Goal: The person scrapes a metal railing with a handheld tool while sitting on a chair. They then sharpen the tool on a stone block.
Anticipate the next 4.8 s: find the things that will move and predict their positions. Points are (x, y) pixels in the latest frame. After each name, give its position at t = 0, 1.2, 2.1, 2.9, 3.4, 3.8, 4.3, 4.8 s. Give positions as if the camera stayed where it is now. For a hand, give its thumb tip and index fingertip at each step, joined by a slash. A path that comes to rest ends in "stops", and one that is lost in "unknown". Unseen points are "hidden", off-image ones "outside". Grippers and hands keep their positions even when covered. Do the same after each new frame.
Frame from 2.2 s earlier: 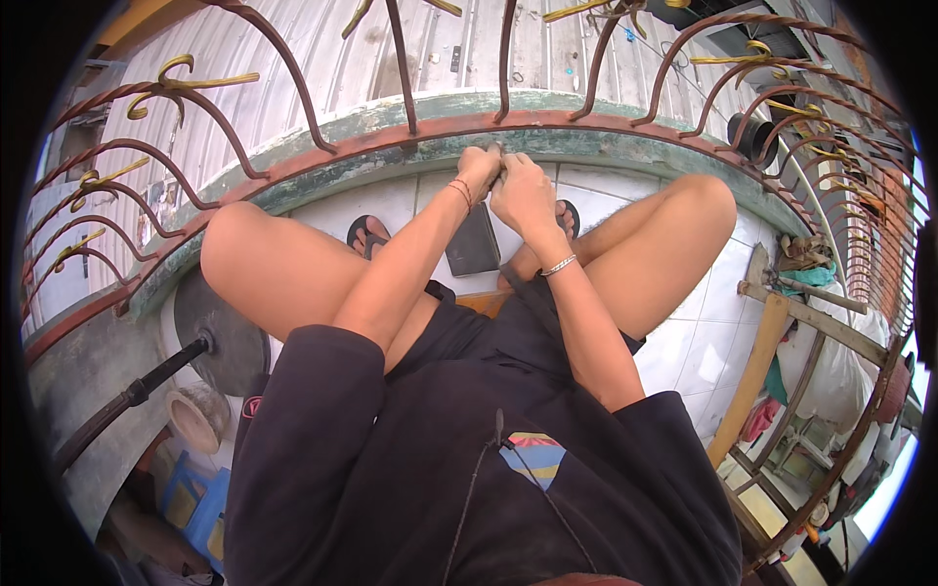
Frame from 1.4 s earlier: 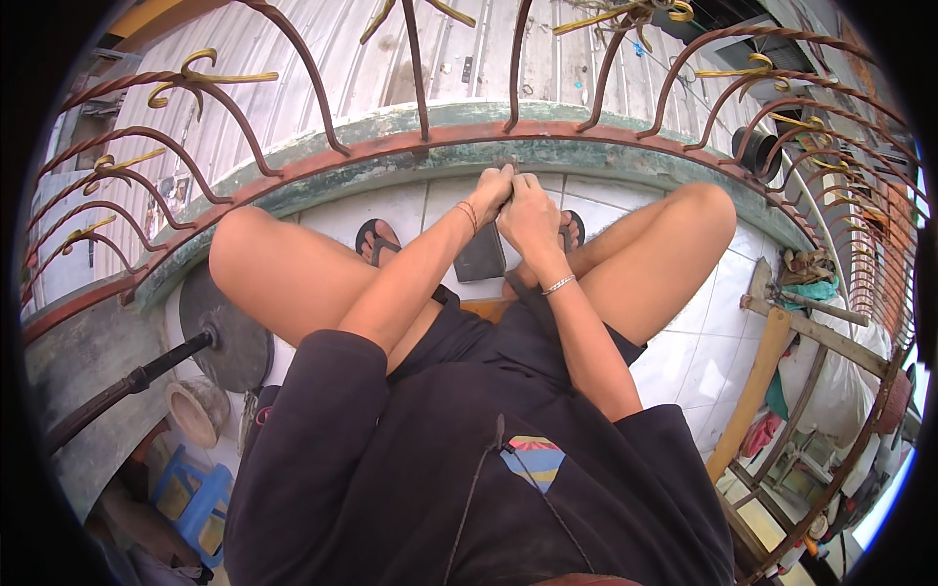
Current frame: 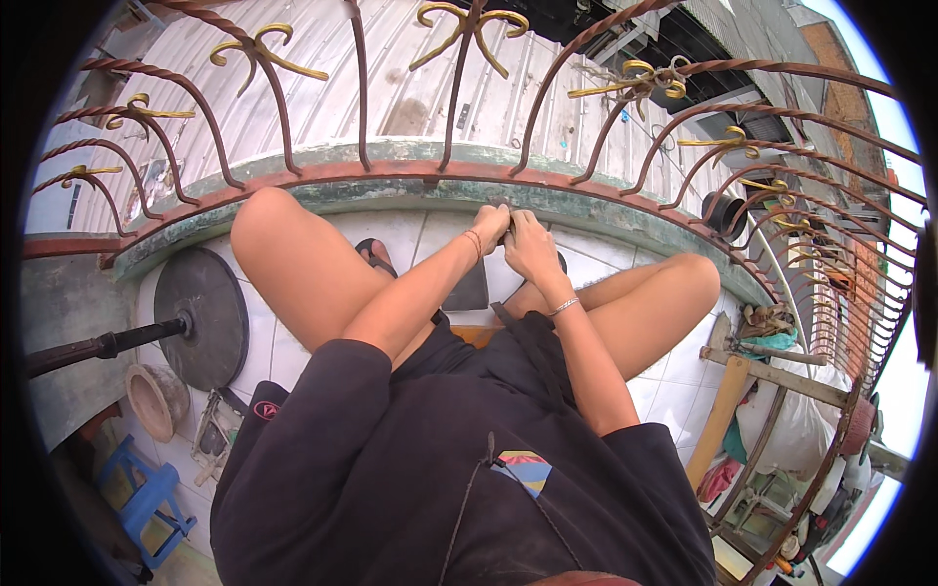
left hand: (505, 206)/(510, 217) (505, 203)/(512, 214) (512, 195)/(514, 215) (516, 190)/(512, 212) (512, 195)/(509, 213) (512, 204)/(512, 220) stops
right hand: (511, 234)/(512, 219) (507, 230)/(518, 218) (515, 220)/(506, 223) (514, 222)/(507, 225) (506, 224)/(495, 230) (515, 228)/(505, 229) stops

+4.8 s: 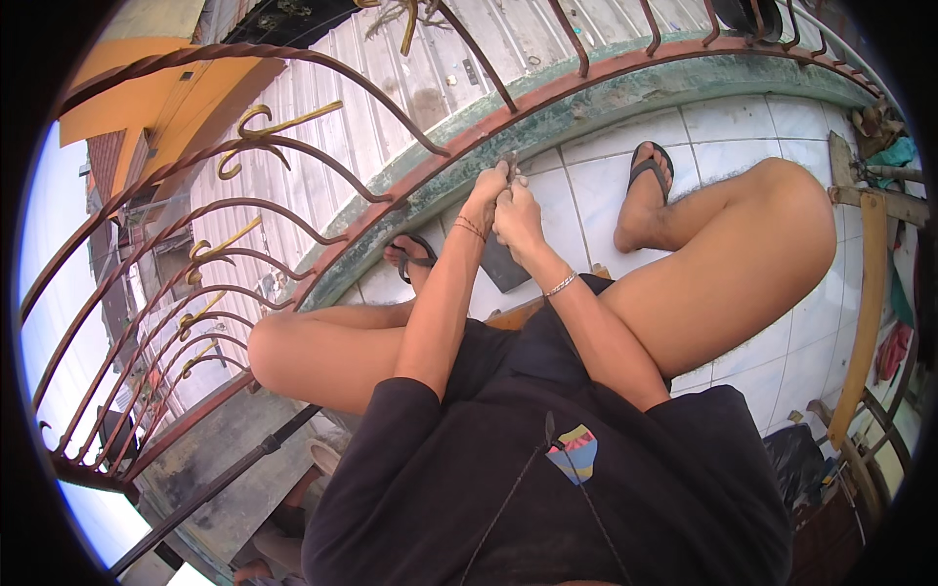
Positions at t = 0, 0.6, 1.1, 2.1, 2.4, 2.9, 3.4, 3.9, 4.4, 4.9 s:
small metal paint scraper: (511, 174) (497, 174) (490, 173) (486, 167) (487, 164) (488, 170) (476, 173) (486, 178) (484, 178) (496, 181)
left hand: (504, 160)/(519, 175) (492, 154)/(504, 171) (482, 157)/(500, 168) (487, 150)/(499, 170) (485, 145)/(497, 164) (484, 146)/(498, 166) (457, 166)/(480, 166) (467, 162)/(491, 167) (475, 169)/(501, 173) (491, 166)/(505, 176)
right hand: (507, 193)/(499, 191) (495, 191)/(498, 179) (491, 195)/(500, 181) (485, 192)/(494, 183) (486, 193)/(495, 182) (493, 198)/(501, 178) (490, 203)/(497, 185) (497, 214)/(508, 193) (482, 215)/(485, 197) (498, 211)/(499, 193)

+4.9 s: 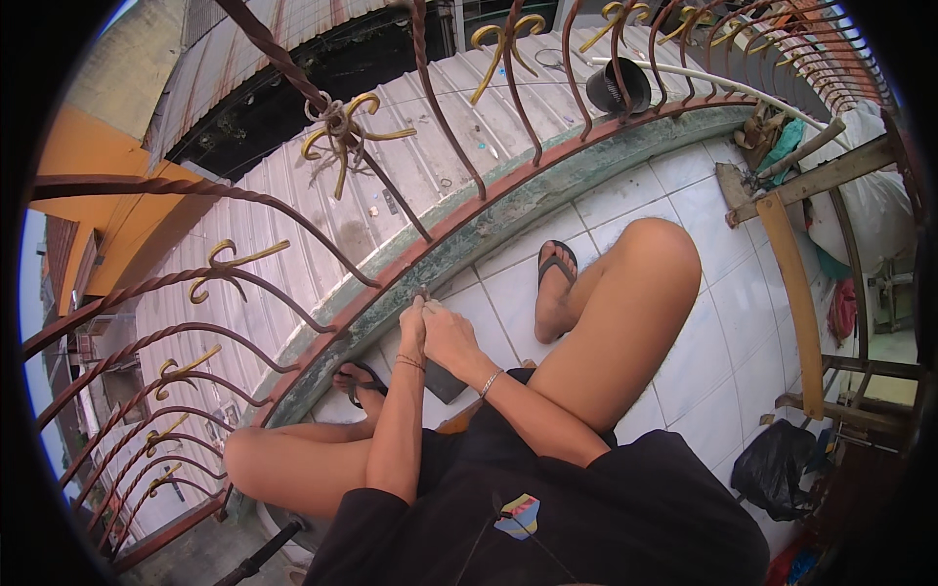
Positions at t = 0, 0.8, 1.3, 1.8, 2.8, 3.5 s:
small metal paint scraper: (424, 303) (425, 296) (420, 293) (423, 289) (416, 291) (440, 287)
left hand: (418, 291)/(432, 298) (419, 284)/(431, 299) (418, 282)/(432, 297) (421, 277)/(434, 292) (414, 275)/(426, 292) (440, 276)/(456, 279)
right hand: (429, 329)/(427, 314) (430, 317)/(425, 306) (426, 316)/(424, 311) (417, 309)/(418, 307) (415, 314)/(415, 305) (440, 302)/(438, 295)

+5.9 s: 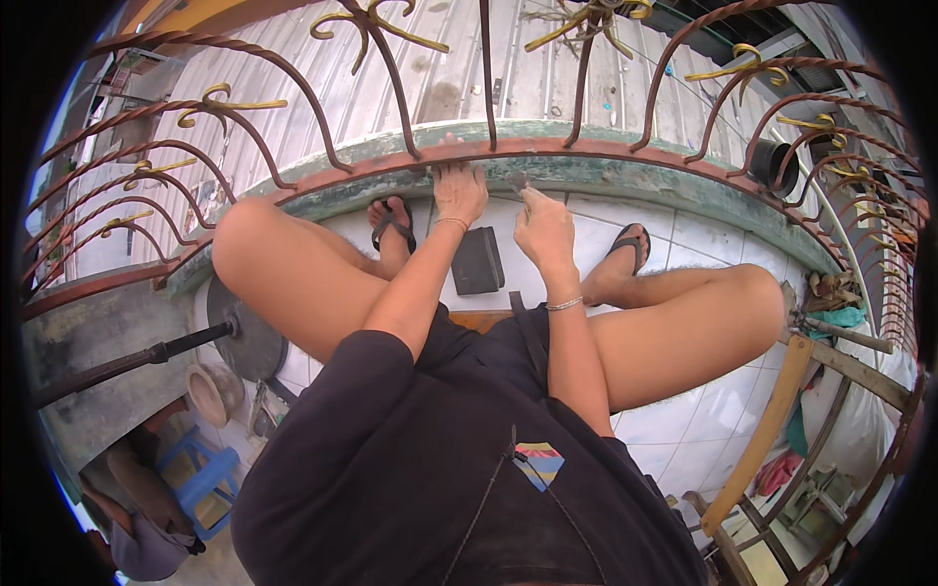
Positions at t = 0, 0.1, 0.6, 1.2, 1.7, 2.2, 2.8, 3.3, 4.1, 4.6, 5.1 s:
small metal paint scraper: (525, 192) (520, 189) (506, 186) (542, 185) (534, 179) (565, 151) (542, 77) (562, 64) (575, 75) (573, 112) hidden
left hand: (484, 172)/(472, 143) (476, 166)/(464, 141) (485, 197)/(486, 197) (490, 156)/(471, 129) (479, 166)/(459, 140) (459, 155)/(462, 147) (418, 135)/(421, 111) (436, 145)/(429, 106) (440, 134)/(442, 129) (416, 121)/(417, 108) (427, 108)/(431, 100)
right hand: (529, 207)/(529, 193) (521, 206)/(520, 194) (507, 200)/(506, 189) (549, 201)/(548, 178) (545, 197)/(540, 172) (590, 184)/(579, 150) (585, 87)/(560, 79) (606, 77)/(574, 69) (598, 88)/(574, 79) (586, 114)/(580, 108) (578, 97)/(576, 94)

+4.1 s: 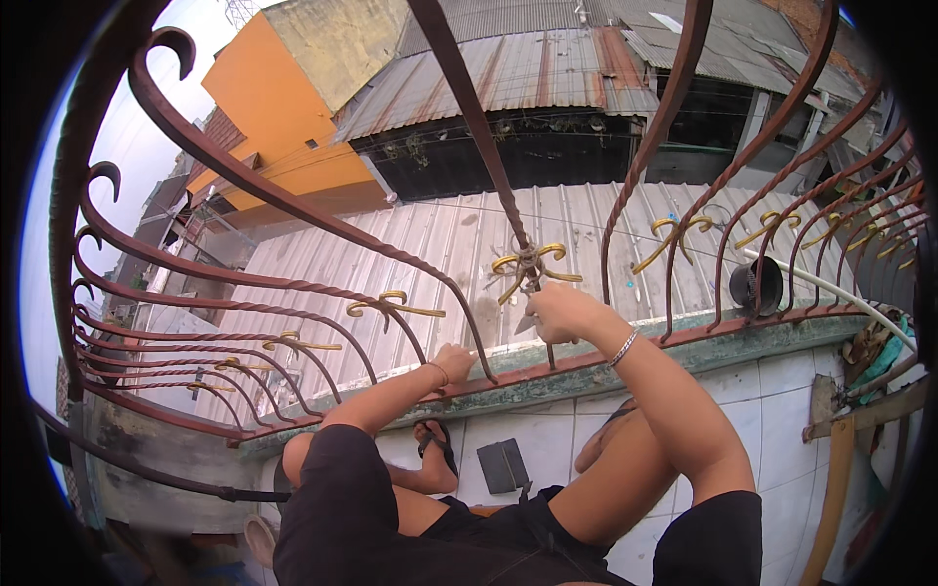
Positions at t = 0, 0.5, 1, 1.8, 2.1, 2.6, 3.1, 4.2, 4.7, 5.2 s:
small metal paint scraper: (531, 318) (547, 340) hidden hidden hidden (548, 332) (547, 322) (554, 321) (533, 328) (550, 321)
left hand: (461, 369)/(462, 364) (435, 366)/(435, 354) (441, 355)/(444, 347) (441, 354)/(443, 348) (442, 359)/(444, 353) (444, 360)/(443, 359) (447, 365)/(446, 364) (440, 368)/(441, 365) (457, 347)/(465, 334) (459, 363)/(458, 351)
right hand: (549, 324)/(533, 320) (556, 340)/(553, 334) (551, 324)/(551, 320) (557, 325)/(560, 324) (557, 327)/(562, 327) (569, 334)/(570, 330) (570, 330)/(568, 326) (571, 323)/(572, 318) (540, 331)/(548, 327) (559, 321)/(568, 315)

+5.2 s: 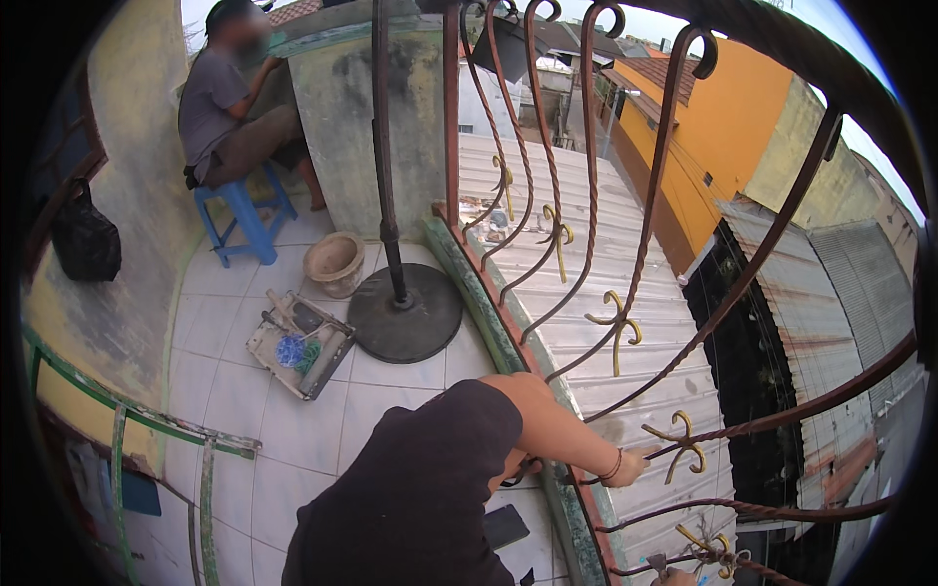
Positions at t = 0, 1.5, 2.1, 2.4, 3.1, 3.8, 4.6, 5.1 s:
small metal paint scraper: (661, 567) (652, 563) (665, 568) (669, 564) (656, 571) hidden hidden (621, 561)
left hand: (609, 480)/(618, 474) (604, 476)/(617, 471) (608, 470)/(618, 466) (622, 464)/(638, 467) (619, 473)/(635, 471) (625, 455)/(656, 444) (640, 447)/(662, 440) (640, 454)/(663, 449)
right hand: (663, 577)/(665, 578) (650, 578)/(653, 577) (658, 585)/(661, 581) (663, 583)/(666, 580) (654, 579)/(658, 582) (611, 561)/(616, 557) (610, 561)/(612, 558) (622, 581)/(620, 577)

